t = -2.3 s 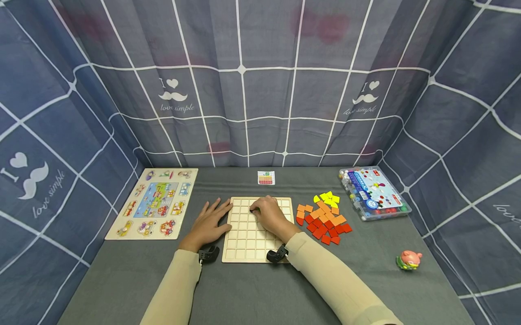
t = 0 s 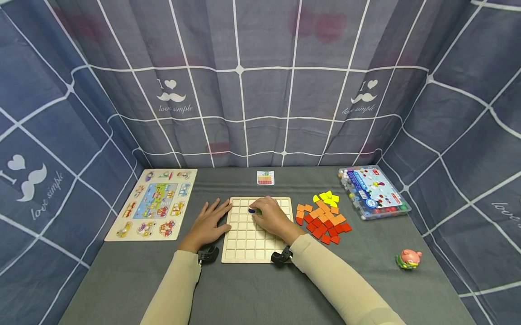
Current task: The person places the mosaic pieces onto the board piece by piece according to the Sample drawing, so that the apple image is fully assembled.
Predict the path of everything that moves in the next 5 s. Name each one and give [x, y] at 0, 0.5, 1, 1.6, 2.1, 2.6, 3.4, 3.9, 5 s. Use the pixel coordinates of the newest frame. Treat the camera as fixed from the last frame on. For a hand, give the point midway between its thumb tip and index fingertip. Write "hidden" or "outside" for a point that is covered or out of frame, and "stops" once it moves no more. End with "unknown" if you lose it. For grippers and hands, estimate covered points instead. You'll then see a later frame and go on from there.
yellow square tile: [316, 199] [316, 199] [316, 199] [316, 199] [316, 199] [315, 200] [306, 199] [294, 201] [256, 210]
right hand: [248, 213] [261, 210] [282, 203] [306, 197] [316, 199] [313, 199] [308, 200] [294, 202] [254, 210]

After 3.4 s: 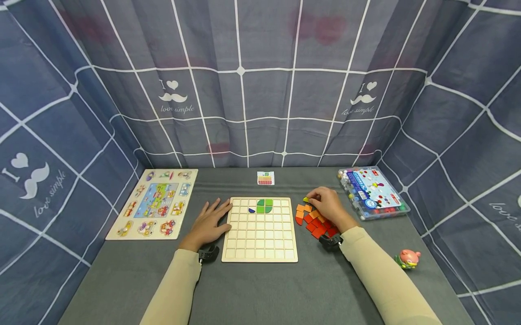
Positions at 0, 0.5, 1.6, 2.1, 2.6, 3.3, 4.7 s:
yellow square tile: [306, 200] [294, 201] [256, 210] [243, 216] [236, 218] stops
right hand: [307, 200] [294, 202] [254, 210] [240, 215] [234, 216] [231, 217] [249, 213]

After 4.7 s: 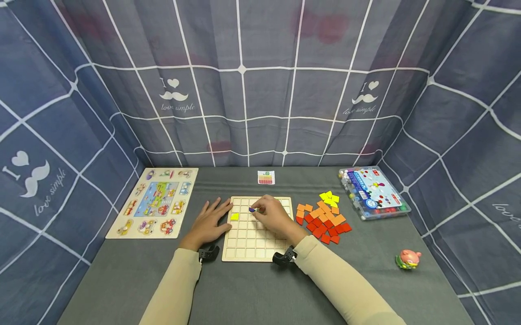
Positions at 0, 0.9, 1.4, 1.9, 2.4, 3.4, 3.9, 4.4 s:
yellow square tile: [323, 196] [323, 196] [324, 196] [323, 196] [320, 197] [294, 201] [275, 206] [257, 211]
right hand: [250, 213] [318, 196] [320, 197] [320, 197] [318, 198] [290, 203] [271, 209] [253, 215]

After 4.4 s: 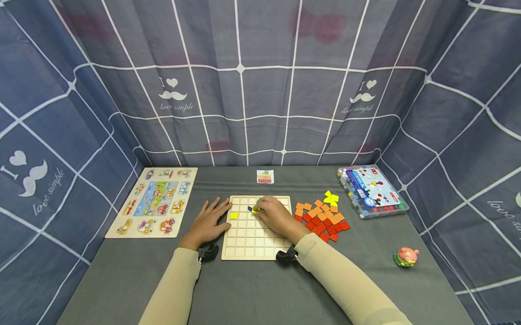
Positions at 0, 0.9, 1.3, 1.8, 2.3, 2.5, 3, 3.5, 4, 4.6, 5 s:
yellow square tile: [256, 209] [241, 216] stops
right hand: [252, 214] [239, 220] [239, 221] [244, 217] [277, 206] [294, 200] [324, 192] [324, 194] [324, 192] [325, 192] [320, 191]

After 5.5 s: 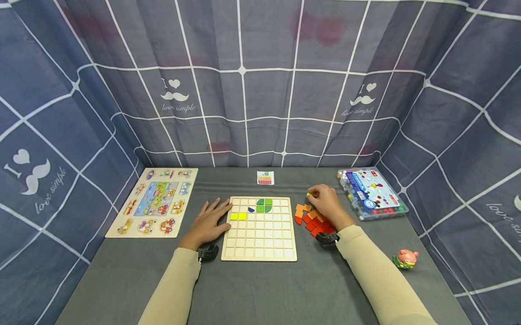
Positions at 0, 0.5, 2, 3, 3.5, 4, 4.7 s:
yellow square tile: [309, 194] [289, 201] [251, 217] stops
right hand: [307, 195] [284, 202] [246, 219] [246, 218] [247, 218] [249, 218] [285, 203]

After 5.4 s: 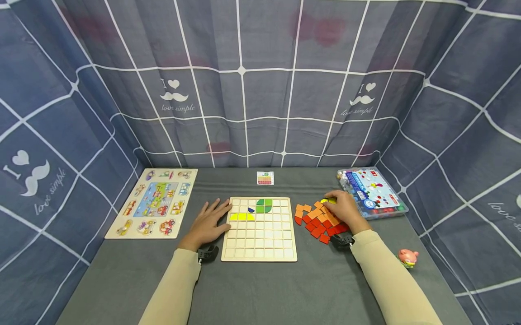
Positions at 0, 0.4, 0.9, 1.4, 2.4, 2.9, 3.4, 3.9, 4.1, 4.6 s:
yellow square tile: [324, 201] [323, 201] [323, 201] [320, 199] [276, 213] [261, 217] stops
right hand: [324, 201] [324, 203] [324, 203] [321, 200] [274, 215] [259, 220] [256, 220] [257, 222] [259, 221] [270, 220]

